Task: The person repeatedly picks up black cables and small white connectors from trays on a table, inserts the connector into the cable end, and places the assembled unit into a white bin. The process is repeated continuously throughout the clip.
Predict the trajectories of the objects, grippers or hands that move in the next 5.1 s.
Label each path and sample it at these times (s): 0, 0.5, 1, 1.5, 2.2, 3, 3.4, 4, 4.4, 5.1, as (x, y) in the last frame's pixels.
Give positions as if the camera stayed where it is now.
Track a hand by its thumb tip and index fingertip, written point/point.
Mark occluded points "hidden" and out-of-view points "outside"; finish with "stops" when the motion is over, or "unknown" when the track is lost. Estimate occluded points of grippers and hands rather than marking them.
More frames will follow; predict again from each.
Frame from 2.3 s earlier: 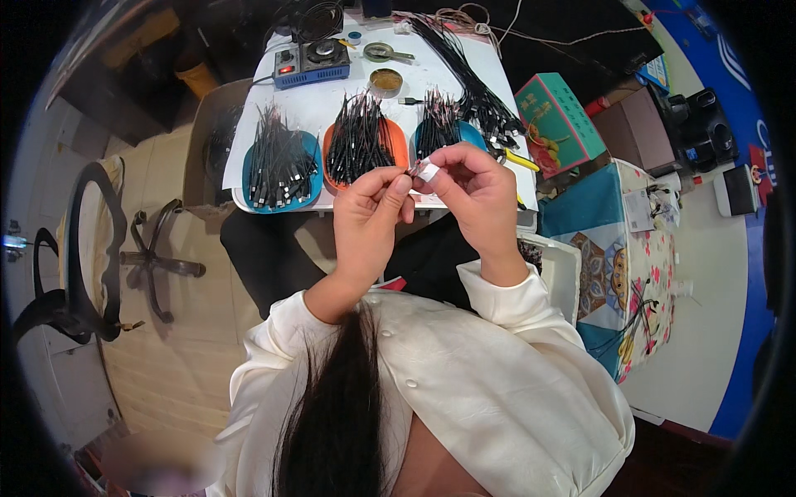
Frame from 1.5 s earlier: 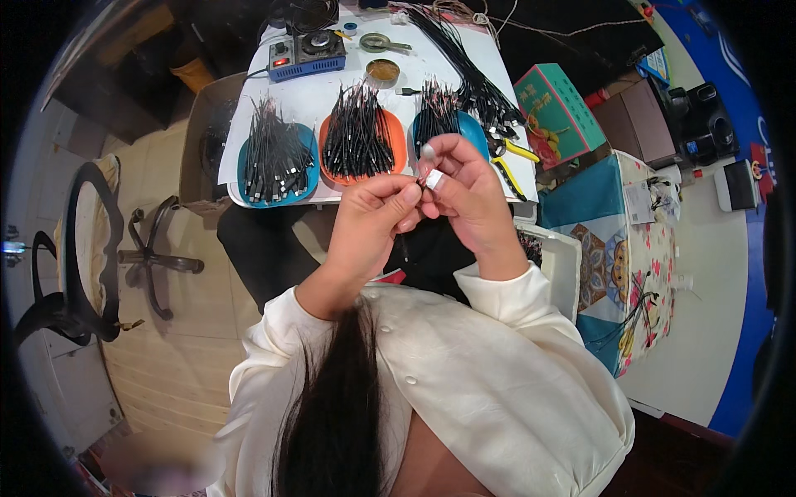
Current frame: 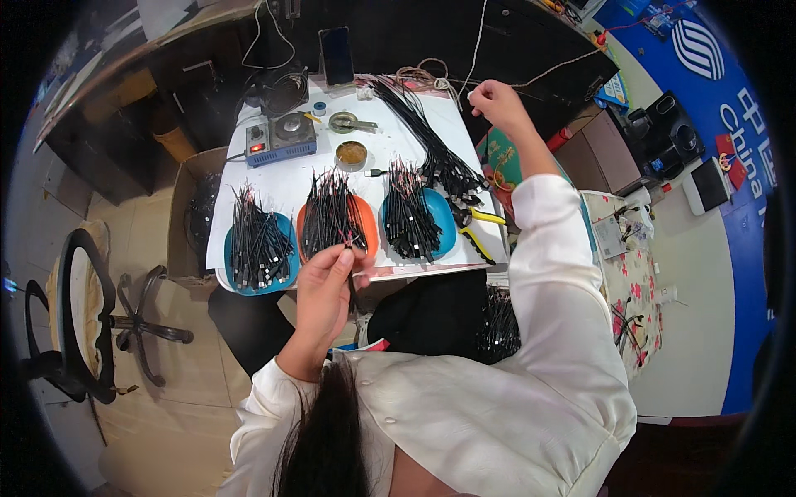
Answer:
bunch of black cables: (352, 283) (341, 236) (364, 309) (361, 280) (365, 288) (364, 289) (375, 295) (380, 297) (384, 306) (388, 309)
left hand: (346, 252)/(362, 248) (331, 198)/(350, 199) (355, 300)/(369, 309) (356, 275)/(367, 262) (358, 285)/(374, 286) (359, 285)/(374, 282) (371, 298)/(384, 298) (377, 300)/(388, 297) (384, 310)/(397, 309) (387, 311)/(398, 312)
right hand: (469, 100)/(472, 104) (377, 319)/(381, 310) (383, 244)/(374, 228) (376, 263)/(373, 255) (390, 269)/(379, 268) (387, 271)/(382, 264) (386, 278)/(378, 271) (390, 283)/(382, 281) (394, 295)/(387, 293) (393, 299)/(384, 281)

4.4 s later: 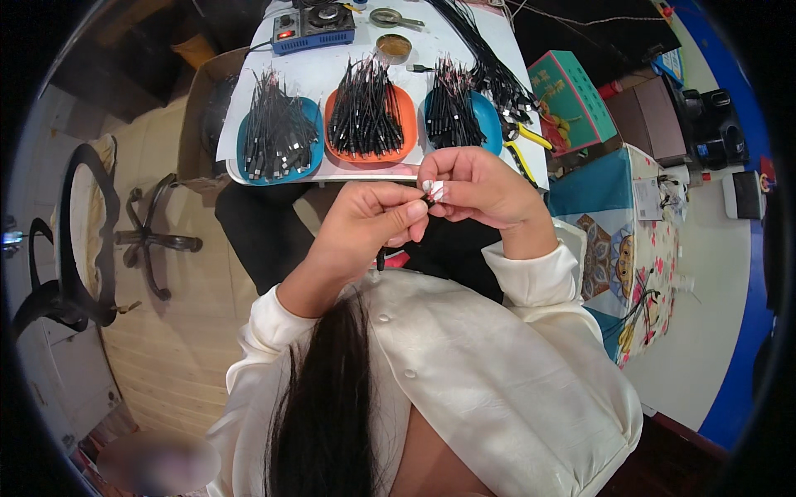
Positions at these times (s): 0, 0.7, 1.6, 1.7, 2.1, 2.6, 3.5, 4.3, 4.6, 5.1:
bunch of black cables: (420, 204) (424, 207) (409, 216) (407, 215) (408, 214) (413, 217) (411, 220) (396, 247) (387, 267) (400, 249)
left hand: (421, 208)/(435, 210) (424, 209)/(436, 214) (416, 201)/(425, 205) (415, 204)/(423, 211) (405, 216)/(412, 225) (410, 224)/(416, 227) (401, 233)/(404, 217) (394, 240)/(404, 239) (379, 243)/(394, 239) (397, 245)/(408, 239)
right hand: (434, 191)/(426, 189) (434, 195)/(423, 175) (424, 181)/(433, 191) (427, 176)/(436, 186) (445, 215)/(435, 180) (439, 220)/(438, 208) (429, 224)/(429, 209) (424, 230)/(421, 219) (429, 224)/(428, 207) (423, 247)/(424, 233)

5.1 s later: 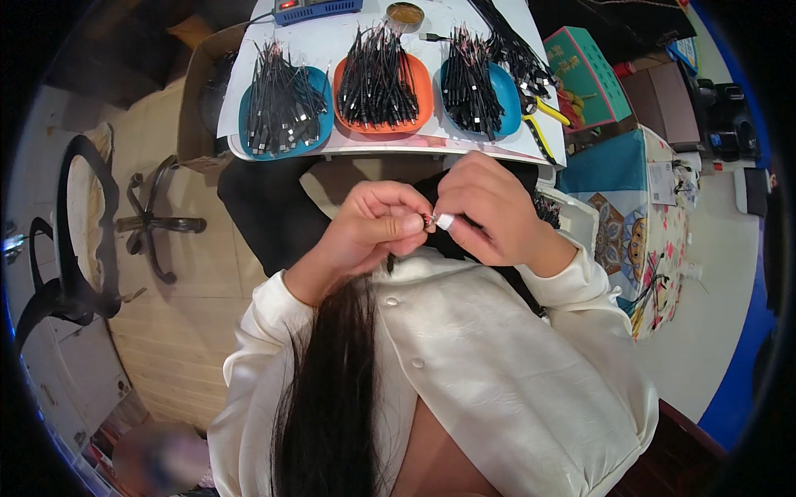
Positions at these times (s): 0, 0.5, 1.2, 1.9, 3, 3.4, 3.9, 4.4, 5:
bunch of black cables: (420, 226) (411, 241) (438, 221) (417, 191) (312, 74) (307, 82) (310, 94) (289, 89) (271, 95)
left hand: (416, 222)/(428, 216) (409, 211)/(425, 214) (427, 226)/(438, 213) (406, 191)/(411, 178) (374, 26)/(375, 23) (373, 24)/(373, 21) (373, 23)/(375, 21) outside outside
right hand: (444, 224)/(446, 209) (449, 206)/(448, 194) (450, 224)/(454, 209) (433, 201)/(440, 177) (446, 184)/(441, 174) stops

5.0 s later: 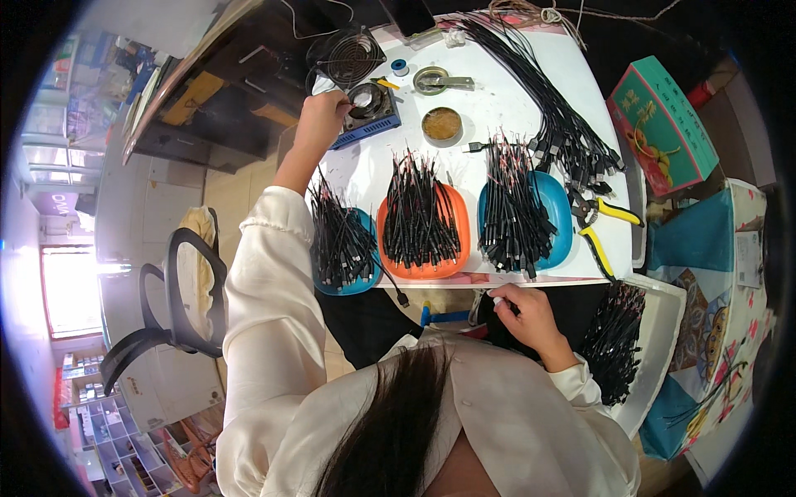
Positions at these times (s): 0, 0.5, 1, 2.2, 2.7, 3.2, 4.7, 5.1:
bunch of black cables: (338, 217) (338, 209) (376, 262) (598, 353) hidden hidden hidden hidden
left hand: (348, 107)/(346, 102) (349, 106)/(347, 102) (385, 191)/(384, 180) (459, 328)/(466, 316) (341, 233)/(335, 226) (371, 219)/(365, 221) (396, 288)/(410, 283) (414, 311)/(427, 302)
right hand: (500, 303)/(496, 295) (499, 302)/(495, 295) (492, 314)/(486, 288) (616, 337)/(619, 344) unknown

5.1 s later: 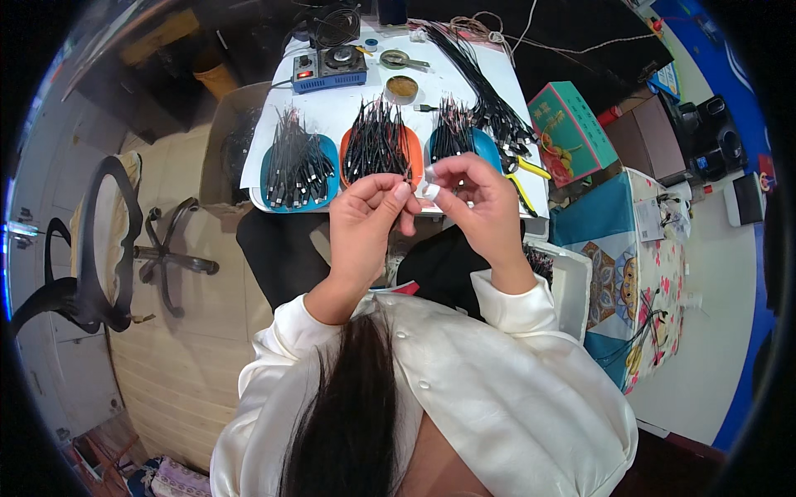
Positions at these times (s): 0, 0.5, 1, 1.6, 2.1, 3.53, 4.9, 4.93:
bunch of black cables: (404, 199) (410, 213) (403, 231) (418, 226) (392, 209) (419, 199) (382, 207) (386, 209)
left hand: (401, 186)/(409, 184) (407, 206)/(415, 198) (403, 219)/(409, 213) (419, 221)/(424, 213) (391, 183)/(398, 177) (416, 191)/(429, 187) (382, 180)/(393, 183) (386, 177)/(398, 179)
right hand: (436, 190)/(437, 179) (427, 194)/(427, 190) (423, 205)/(417, 195) (435, 204)/(416, 188) (470, 150)/(476, 149) (436, 182)/(434, 176) (524, 67)/(524, 72) (527, 69)/(526, 72)

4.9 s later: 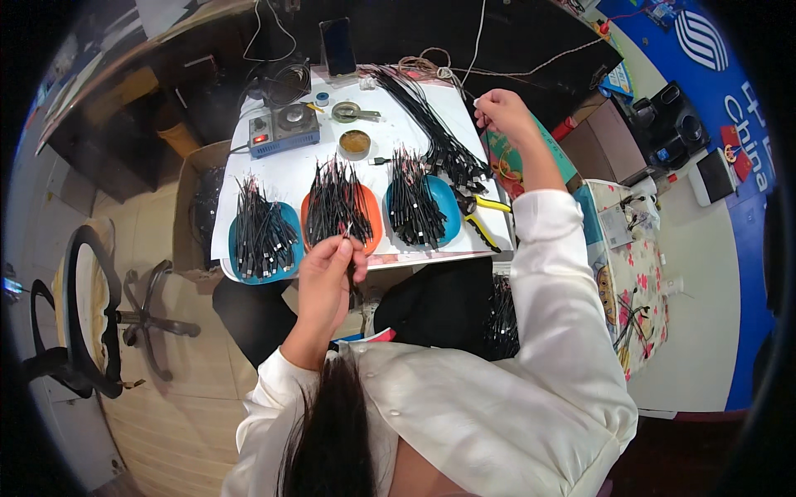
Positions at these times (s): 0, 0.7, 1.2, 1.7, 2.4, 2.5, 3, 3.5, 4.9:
bunch of black cables: (351, 273) (360, 253) (357, 281) (378, 267) (377, 276) (378, 276) (390, 288) (397, 313) (401, 324)
left hand: (347, 242)/(359, 243) (354, 216)/(371, 214) (360, 254)/(375, 250) (373, 266)/(387, 266) (375, 272)/(388, 274) (376, 274)/(388, 274) (385, 290)/(395, 289) (396, 319)/(406, 318) (400, 330)/(405, 331)
right hand: (475, 105)/(475, 109) (415, 283)/(409, 270) (399, 228)/(397, 218) (399, 249)/(393, 248) (397, 264)/(392, 254) (399, 263)/(393, 253) (406, 274)/(395, 268) (407, 301)/(400, 298) (413, 313)/(421, 313)

